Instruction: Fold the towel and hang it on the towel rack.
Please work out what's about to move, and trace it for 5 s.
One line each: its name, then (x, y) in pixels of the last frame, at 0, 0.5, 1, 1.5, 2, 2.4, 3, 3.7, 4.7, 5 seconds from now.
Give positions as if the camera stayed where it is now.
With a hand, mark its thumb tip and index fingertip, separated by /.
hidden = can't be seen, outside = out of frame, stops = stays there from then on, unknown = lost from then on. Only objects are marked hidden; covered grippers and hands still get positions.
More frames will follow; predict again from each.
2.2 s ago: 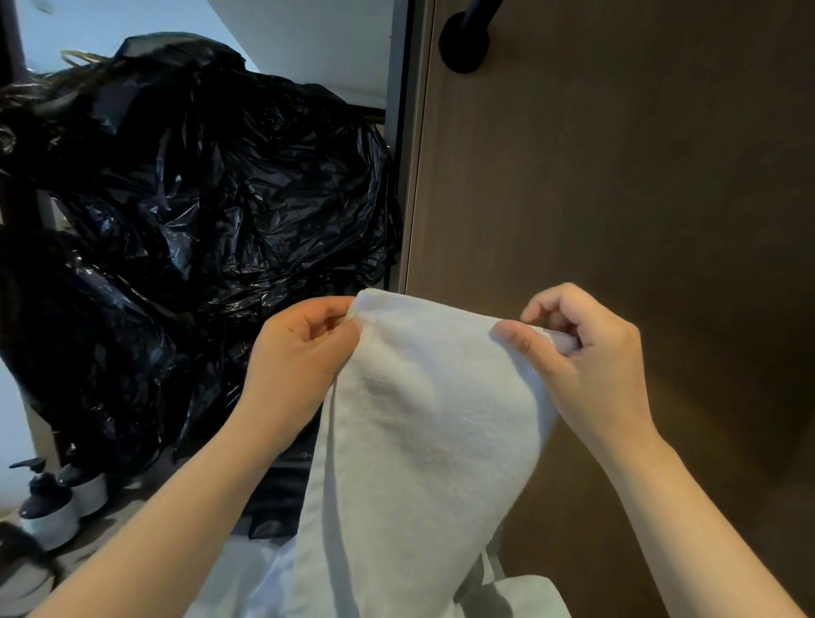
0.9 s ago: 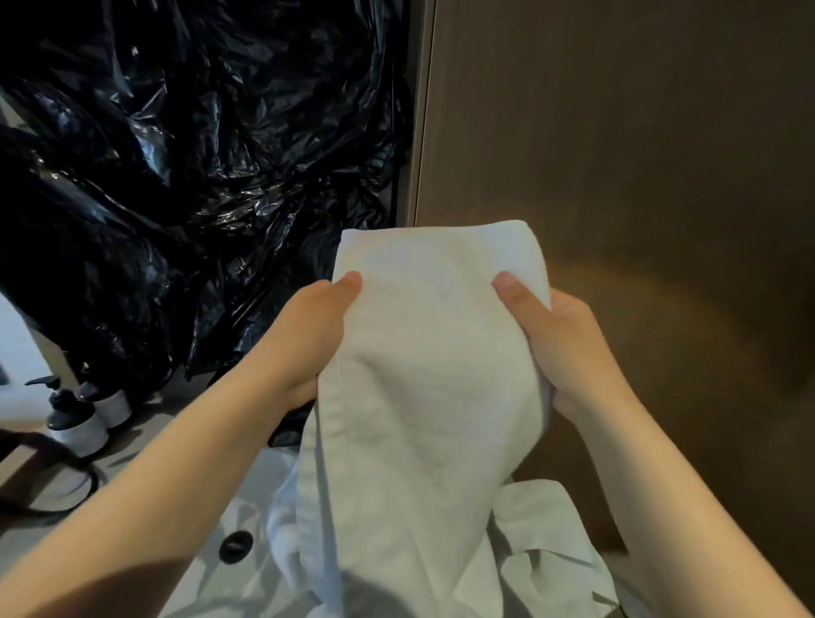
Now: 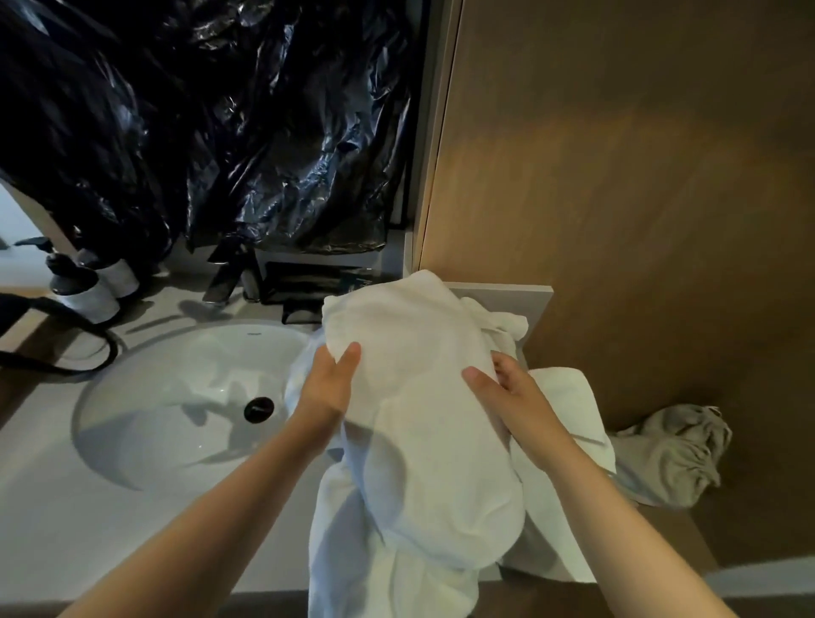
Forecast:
white hand towel: (424, 414) (433, 439) (426, 449) (430, 445) (435, 451) (419, 446) (414, 435) (412, 437) (420, 437) (425, 450)
left hand: (354, 340)/(347, 333) (391, 369)/(392, 350) (386, 405)/(397, 394) (386, 407)/(398, 402) (396, 419)/(372, 409) (369, 462)/(368, 468) (355, 532)/(355, 542) (391, 516)/(391, 527) (412, 562)/(385, 551) (398, 515)/(409, 502)
right hand: (465, 365)/(468, 353) (493, 443)/(495, 412) (511, 515)/(510, 446) (532, 563)/(539, 527) (579, 579)/(564, 568) (457, 561)/(447, 538) (399, 588)/(403, 605) (384, 586)/(405, 599) (462, 550)/(454, 512) (498, 509)/(490, 484)

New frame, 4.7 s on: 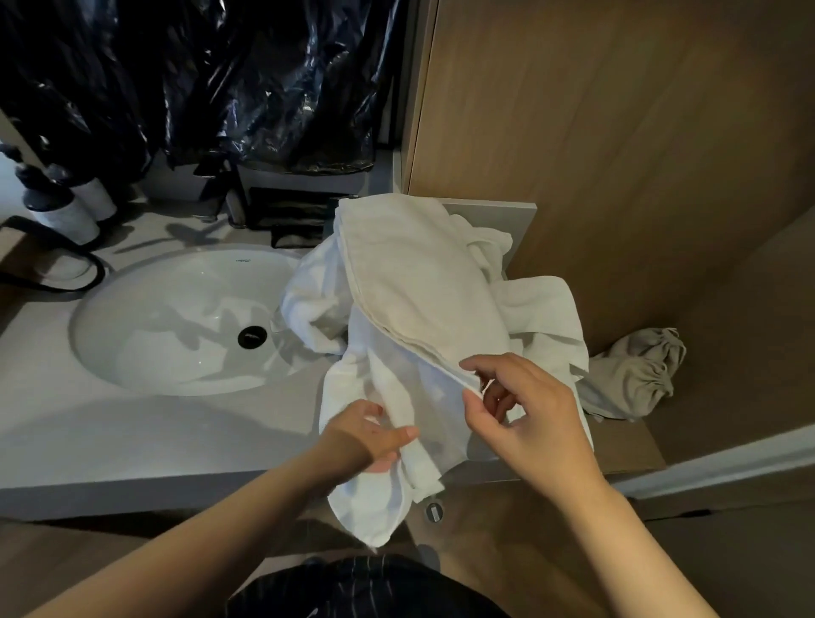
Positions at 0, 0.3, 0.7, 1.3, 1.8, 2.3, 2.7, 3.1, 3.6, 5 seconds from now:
white hand towel: (420, 319) (427, 320) (451, 281) (482, 287) (482, 269) (475, 286) (465, 306) (474, 287) (478, 250) outside
left hand: (413, 430)/(389, 425) (403, 381)/(411, 374) (443, 273)/(450, 265) (446, 258)/(465, 216) (453, 263)/(463, 208) (445, 276)/(441, 268) (428, 298)/(438, 286) (443, 274)/(444, 271) (435, 180)/(434, 169) outside
right hand: (462, 393)/(455, 365) (494, 357)/(488, 332) (456, 285)/(451, 254) (473, 246)/(489, 225) (494, 240)/(490, 216) (476, 274)/(466, 243) (457, 298)/(453, 269) (480, 275)/(479, 249) (534, 231)/(532, 233) outside

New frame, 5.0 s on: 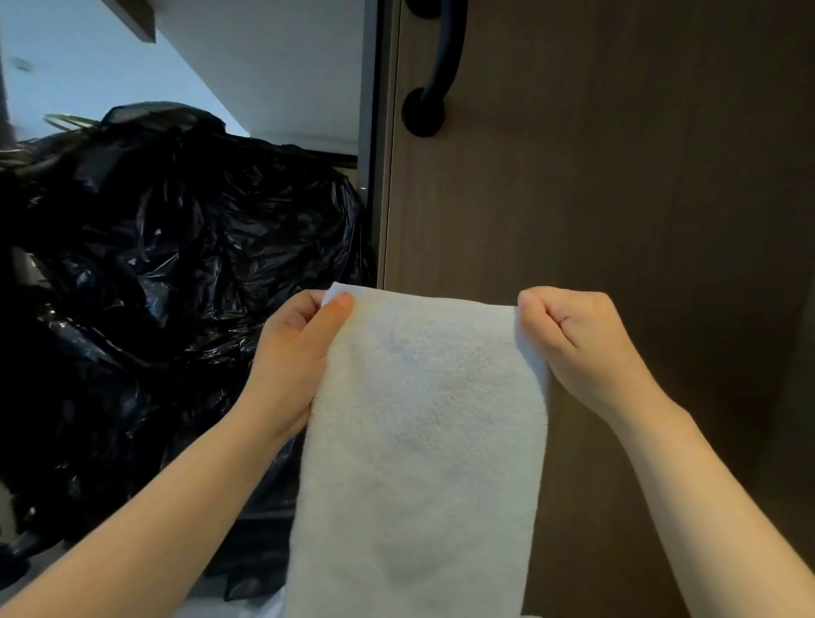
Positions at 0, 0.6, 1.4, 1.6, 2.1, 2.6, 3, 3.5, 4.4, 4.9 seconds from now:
white hand towel: (427, 452) (434, 461) (450, 483) (463, 476) (532, 467) (609, 505) (770, 606) outside outside outside
left hand: (340, 291)/(354, 302) (345, 295)/(349, 304) (366, 362)/(334, 336) (377, 381)/(359, 350) (489, 392)/(503, 367) (570, 422)/(574, 370) (683, 452)/(683, 377) outside outside outside
right hand: (522, 294)/(540, 344) (520, 281)/(523, 283) (519, 313)/(516, 344) (532, 307)/(534, 341) (631, 387)/(611, 391) (726, 466)/(719, 467) outside unknown

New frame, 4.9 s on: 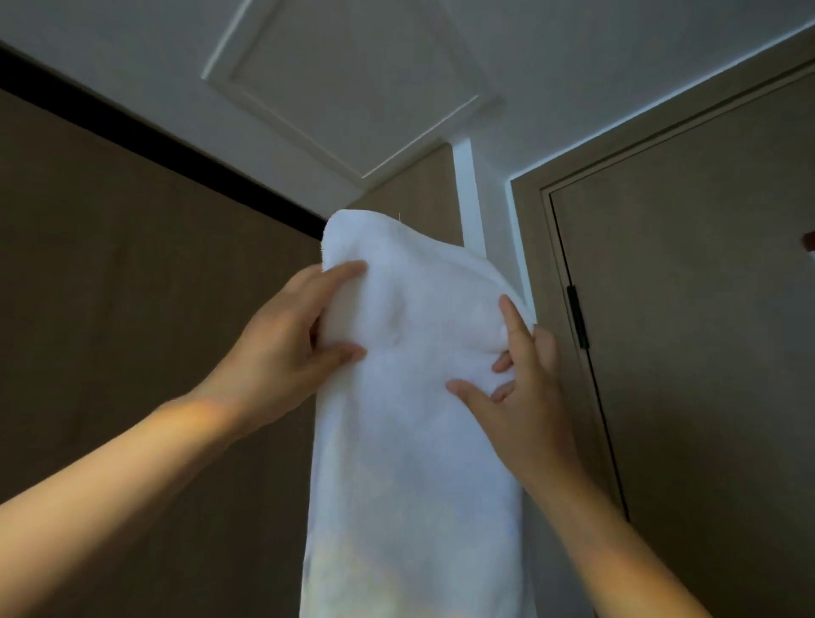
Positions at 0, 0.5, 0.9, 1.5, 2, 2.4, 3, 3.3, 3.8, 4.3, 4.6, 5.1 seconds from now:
white hand towel: (418, 427) (410, 352) (374, 335) (360, 347) (366, 346) (372, 341) (376, 323) (371, 314) (365, 288) (368, 303) (377, 308) (382, 294)
left hand: (360, 348)/(363, 261) (370, 253)/(390, 191) (346, 226)/(362, 168) (340, 210)/(328, 187) (348, 295)/(339, 307) (347, 286)/(338, 295) (362, 250)/(346, 261) (355, 237)/(330, 250) (356, 213)/(316, 230) (374, 258)/(335, 274) (369, 267)/(346, 284) (360, 287)/(345, 309)
right hand: (448, 384)/(505, 300) (431, 297)/(482, 242) (396, 275)/(440, 224) (387, 260)/(389, 255) (385, 261)/(389, 252) (418, 293)/(441, 269) (425, 295)/(411, 310) (424, 278)/(415, 278) (418, 256)/(409, 267) (422, 260)/(416, 271) (428, 268)/(420, 273) (404, 291)/(416, 278)

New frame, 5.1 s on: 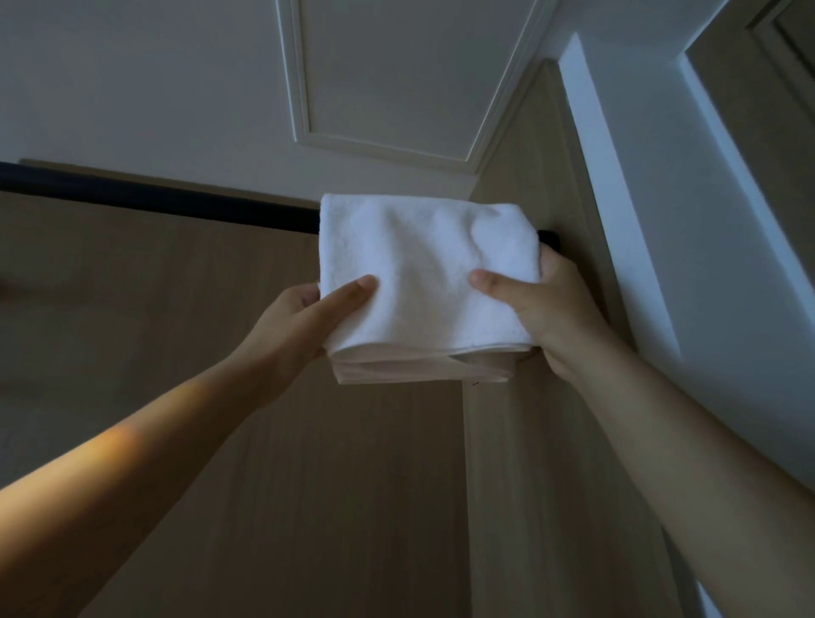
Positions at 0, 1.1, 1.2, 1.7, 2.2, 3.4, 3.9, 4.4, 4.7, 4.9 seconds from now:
white hand towel: (427, 283) (415, 293) (413, 293) (418, 296) (424, 298) (453, 298) stops
left hand: (369, 279)/(383, 312) (361, 328)/(364, 328) (355, 331)/(364, 334) (355, 354)/(359, 374) (357, 304)/(361, 320) (383, 276)/(384, 288) (437, 343)/(411, 323) (408, 356)/(399, 357) (407, 351)/(402, 365) (393, 331)/(373, 393)
right hand: (465, 272)/(484, 249) (476, 326)/(471, 342) (472, 334)/(460, 345) (489, 357)/(478, 356) (486, 360)/(492, 349) (531, 279)/(534, 278) (523, 316)/(522, 328) (548, 327)/(522, 359) (551, 324)/(525, 343) (550, 323)/(529, 337)

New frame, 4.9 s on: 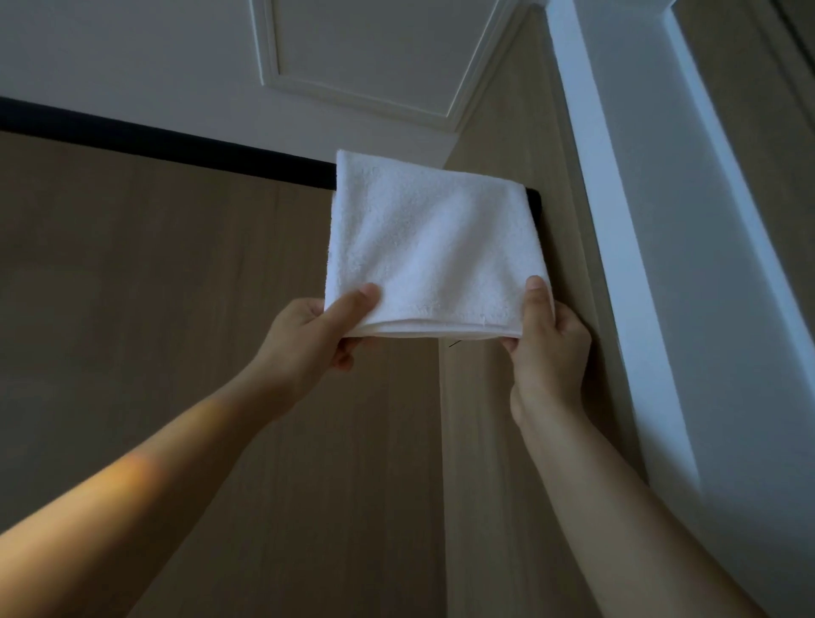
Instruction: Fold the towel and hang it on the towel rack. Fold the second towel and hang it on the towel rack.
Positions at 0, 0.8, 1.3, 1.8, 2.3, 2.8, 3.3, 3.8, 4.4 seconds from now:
left hand: (375, 283)/(354, 347) (343, 510)/(333, 507) outside unknown
right hand: (530, 278)/(509, 292) (457, 503)/(471, 466) outside unknown

